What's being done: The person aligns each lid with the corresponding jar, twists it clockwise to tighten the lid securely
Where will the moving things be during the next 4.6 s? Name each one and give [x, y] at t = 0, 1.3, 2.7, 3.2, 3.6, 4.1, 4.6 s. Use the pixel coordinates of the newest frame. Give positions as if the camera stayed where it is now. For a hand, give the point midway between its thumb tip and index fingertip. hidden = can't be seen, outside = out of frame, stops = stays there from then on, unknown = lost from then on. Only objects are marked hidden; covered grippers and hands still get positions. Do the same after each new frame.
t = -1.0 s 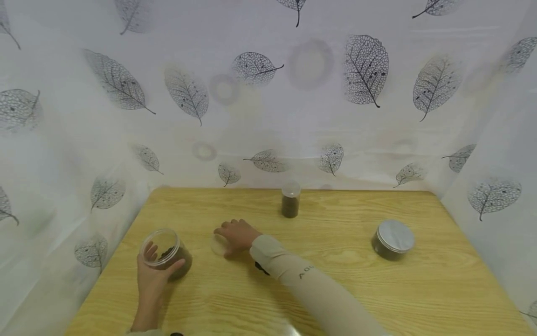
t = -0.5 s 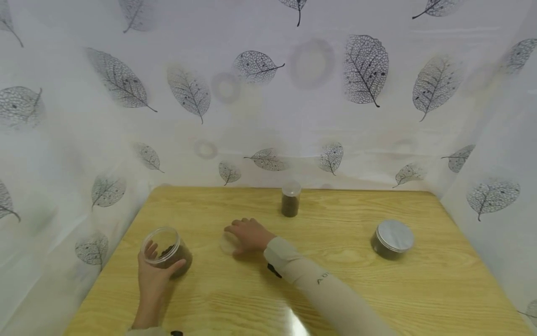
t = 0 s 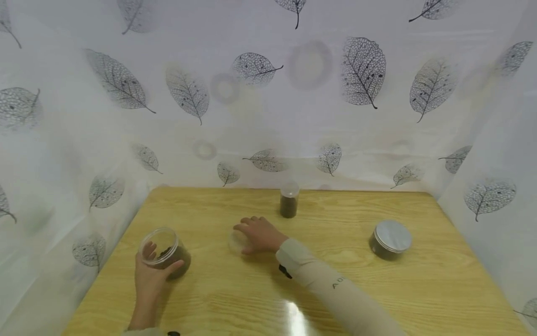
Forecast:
wide clear jar with dark contents: [166, 254] [217, 244] [266, 251] [273, 252] stops
translucent plastic lid: [240, 241] [273, 237] [309, 240] [306, 242] [289, 247] [285, 249] [285, 249]
left hand: [163, 254] [216, 243] [267, 254] [272, 255] stops
right hand: [237, 241] [269, 238] [306, 241] [302, 241] [289, 247] [283, 250] [282, 251]

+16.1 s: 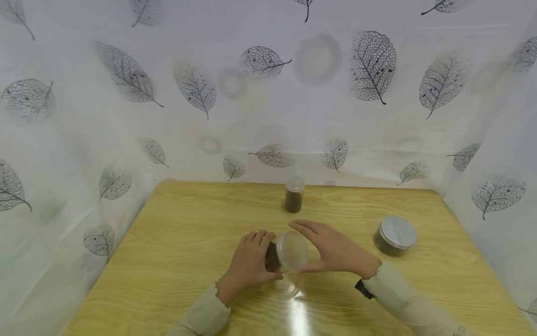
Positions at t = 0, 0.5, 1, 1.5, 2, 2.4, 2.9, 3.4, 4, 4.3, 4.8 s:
translucent plastic lid: [293, 252] [293, 251] [290, 252] [288, 256] [288, 257] [287, 260] stops
right hand: [295, 249] [295, 251] [291, 253] [289, 259] [290, 260] [290, 257] [284, 260] stops

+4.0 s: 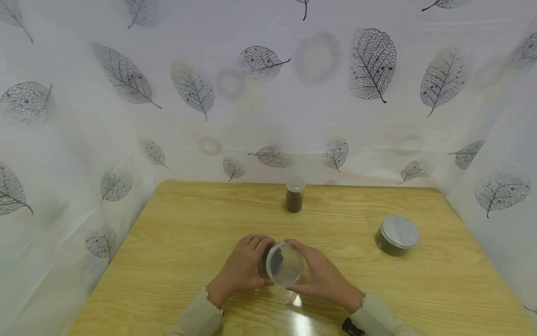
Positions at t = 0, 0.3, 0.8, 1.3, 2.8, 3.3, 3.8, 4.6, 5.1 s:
translucent plastic lid: [284, 264] [285, 264] [285, 265] [286, 264] [290, 263] [290, 262] [289, 261] [281, 253] [277, 248]

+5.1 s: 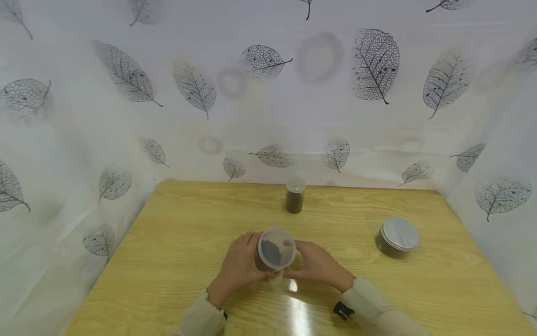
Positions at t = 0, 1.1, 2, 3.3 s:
wide clear jar with dark contents: [274, 255] [252, 229] [232, 211] [218, 209]
translucent plastic lid: [277, 248] [252, 220] [230, 199] [217, 199]
left hand: [270, 256] [251, 234] [228, 214] [216, 214]
right hand: [281, 259] [259, 232] [237, 210] [228, 210]

